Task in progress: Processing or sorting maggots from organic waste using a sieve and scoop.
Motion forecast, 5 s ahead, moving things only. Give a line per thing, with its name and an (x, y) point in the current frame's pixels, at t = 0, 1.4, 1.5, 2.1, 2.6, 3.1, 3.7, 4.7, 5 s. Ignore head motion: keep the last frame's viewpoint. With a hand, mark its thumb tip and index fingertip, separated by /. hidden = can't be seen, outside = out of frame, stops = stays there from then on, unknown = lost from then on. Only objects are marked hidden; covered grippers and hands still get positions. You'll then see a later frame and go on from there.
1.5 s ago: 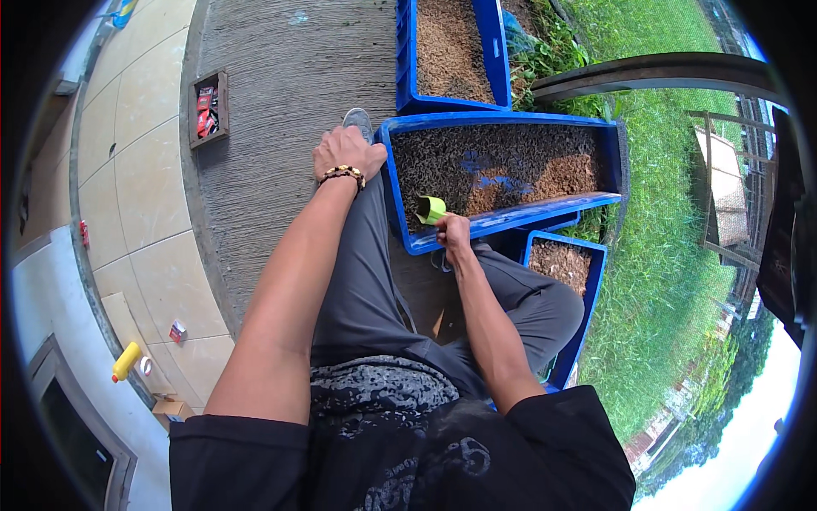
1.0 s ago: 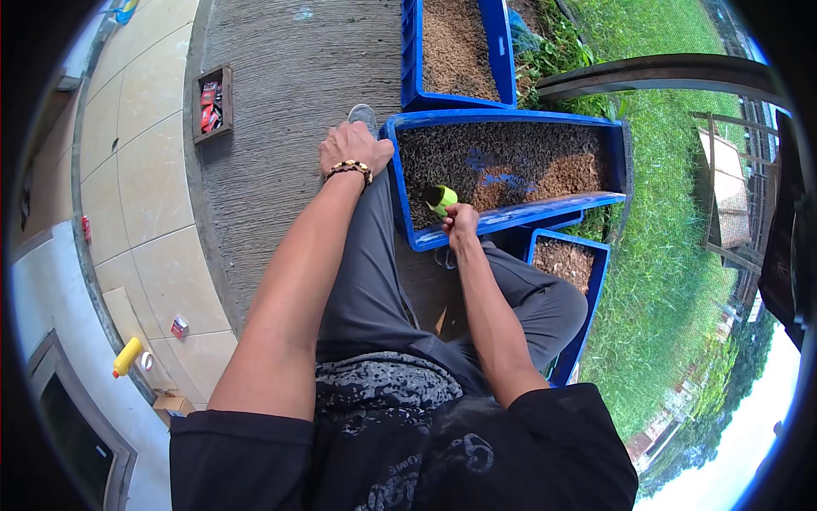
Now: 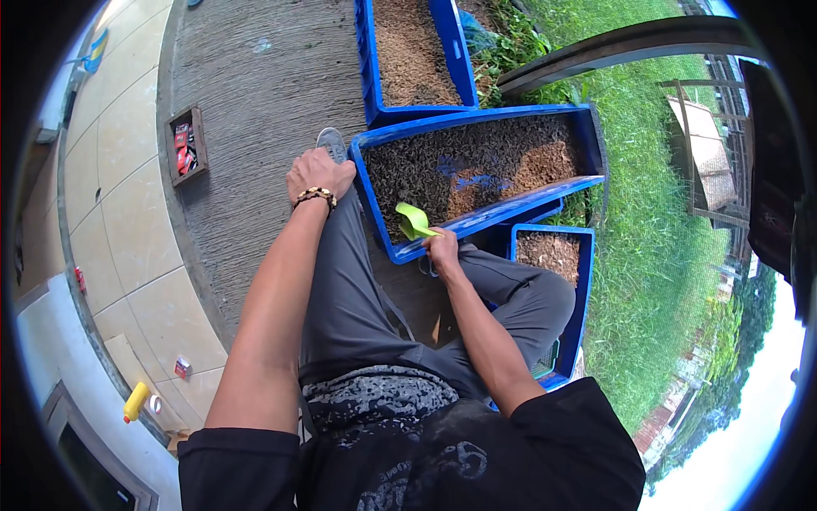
lime green plastic scoop: (414, 222) (416, 245) (416, 243) (490, 196) (547, 185) (563, 176) (550, 162) (562, 161) (539, 151)
left hand: (343, 164)/(327, 164) (333, 163)/(318, 159) (331, 162)/(317, 158) (322, 164)/(313, 160) (325, 166)/(315, 164) (334, 167)/(333, 157) (351, 163)/(341, 156) (353, 163)/(348, 154) (348, 166)/(341, 158)
right hand: (429, 240)/(424, 231) (420, 270)/(411, 266) (420, 269)/(411, 266) (492, 216)/(490, 224) (532, 187)/(529, 189) (543, 177)/(547, 185) (538, 167)/(538, 174) (547, 163)/(558, 179) (527, 162)/(539, 168)

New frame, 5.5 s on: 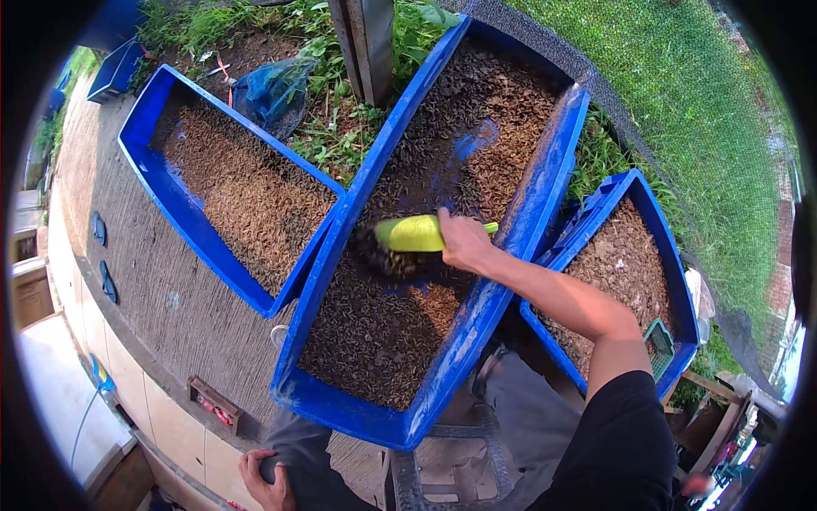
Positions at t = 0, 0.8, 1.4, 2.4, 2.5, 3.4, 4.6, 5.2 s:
lime green plastic scoop: (415, 234) (457, 115) (428, 179) (391, 247) (417, 204) (409, 202) (474, 112) (429, 202)
right hand: (452, 239)/(450, 219) (473, 144)/(479, 115) (466, 192)/(448, 161) (443, 258)/(414, 226) (457, 225)/(441, 187) (454, 191)/(432, 172) (486, 148)/(496, 133) (464, 211)/(457, 187)

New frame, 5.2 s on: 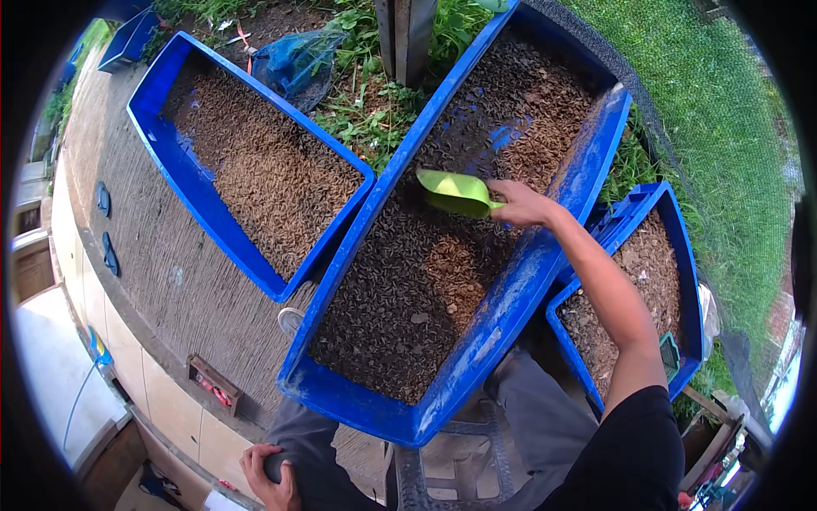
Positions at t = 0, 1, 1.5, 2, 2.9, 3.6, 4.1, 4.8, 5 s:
lime green plastic scoop: (456, 193) (484, 103) (478, 133) (502, 112) (465, 138) (428, 226) (472, 183) (480, 141) (458, 162)
right hand: (492, 206)/(485, 180) (513, 113)/(518, 108) (507, 146)/(508, 137) (531, 119)/(534, 116) (497, 144)/(502, 131) (456, 225)/(450, 211) (498, 206)/(505, 181) (498, 172)/(508, 150) (480, 185)/(483, 162)

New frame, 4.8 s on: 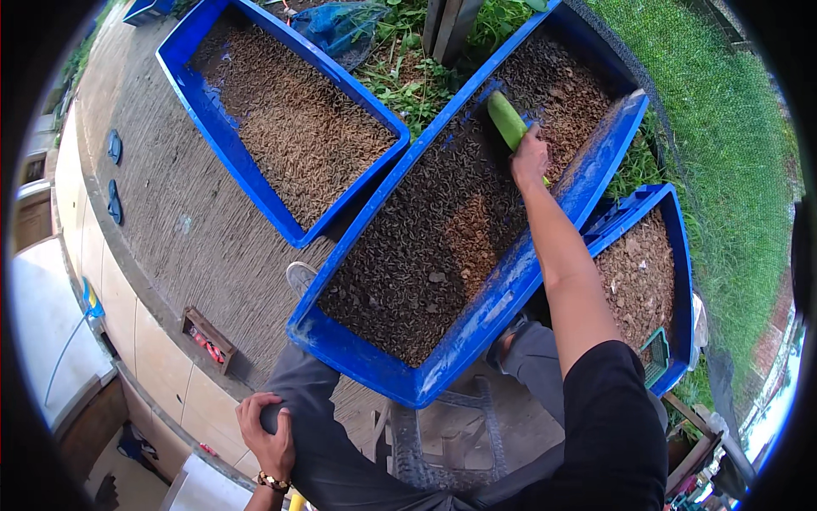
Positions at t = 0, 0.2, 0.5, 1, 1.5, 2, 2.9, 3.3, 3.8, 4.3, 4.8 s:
lime green plastic scoop: (508, 121) (487, 137) (448, 191) (409, 285) (556, 155) (504, 166) (459, 209) (520, 195) (426, 240) (387, 322) (473, 162)
right hand: (521, 152)/(533, 133) (504, 161)/(509, 140) (471, 219)/(475, 192) (455, 282)/(440, 255) (536, 163)/(570, 172) (490, 190)/(520, 181) (458, 244)/(488, 202) (495, 206)/(536, 214) (420, 269)/(451, 241) (418, 330)/(406, 294) (462, 183)/(488, 164)

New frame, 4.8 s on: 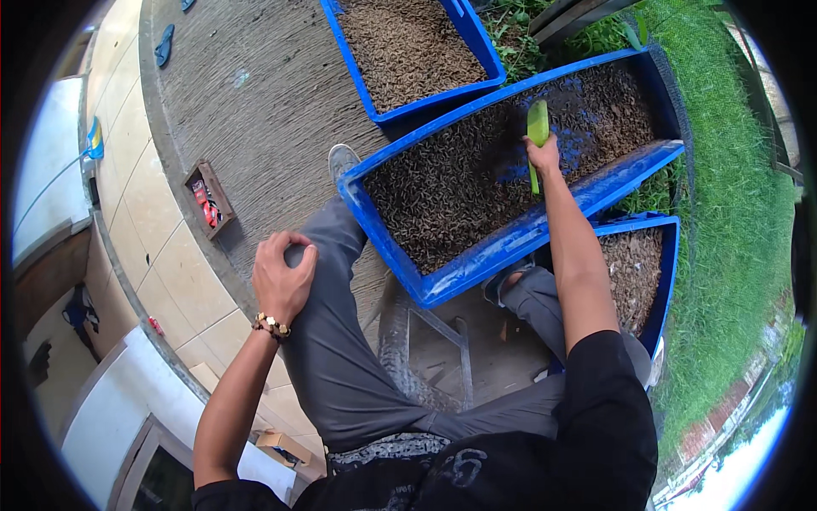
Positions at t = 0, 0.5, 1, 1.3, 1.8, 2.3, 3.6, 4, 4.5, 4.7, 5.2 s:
lime green plastic scoop: (537, 126) (483, 144) (442, 188) (425, 200) (468, 195) (463, 246) (517, 216) (528, 205) (516, 212) (519, 210) (522, 208)
left hand: (312, 248)/(305, 247) (320, 242)/(312, 241) (319, 240)/(310, 239) (312, 244)/(305, 240) (314, 239)/(310, 236) (310, 240)/(303, 233) (309, 232)/(299, 225) stops
right hand: (524, 137)/(547, 135) (473, 164)/(493, 144) (442, 214)/(458, 180) (417, 227)/(443, 193) (459, 216)/(491, 192) (469, 269)/(475, 237) (544, 256)/(550, 245) (548, 252)/(550, 238) (542, 255)/(544, 239) stops

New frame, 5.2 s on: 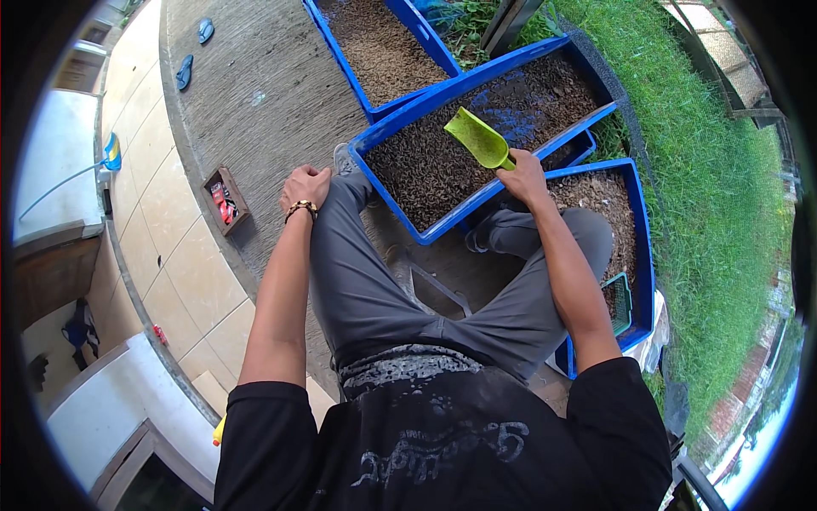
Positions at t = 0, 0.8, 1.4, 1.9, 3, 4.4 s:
lime green plastic scoop: (480, 139) (478, 147) (474, 148) (470, 150) stops

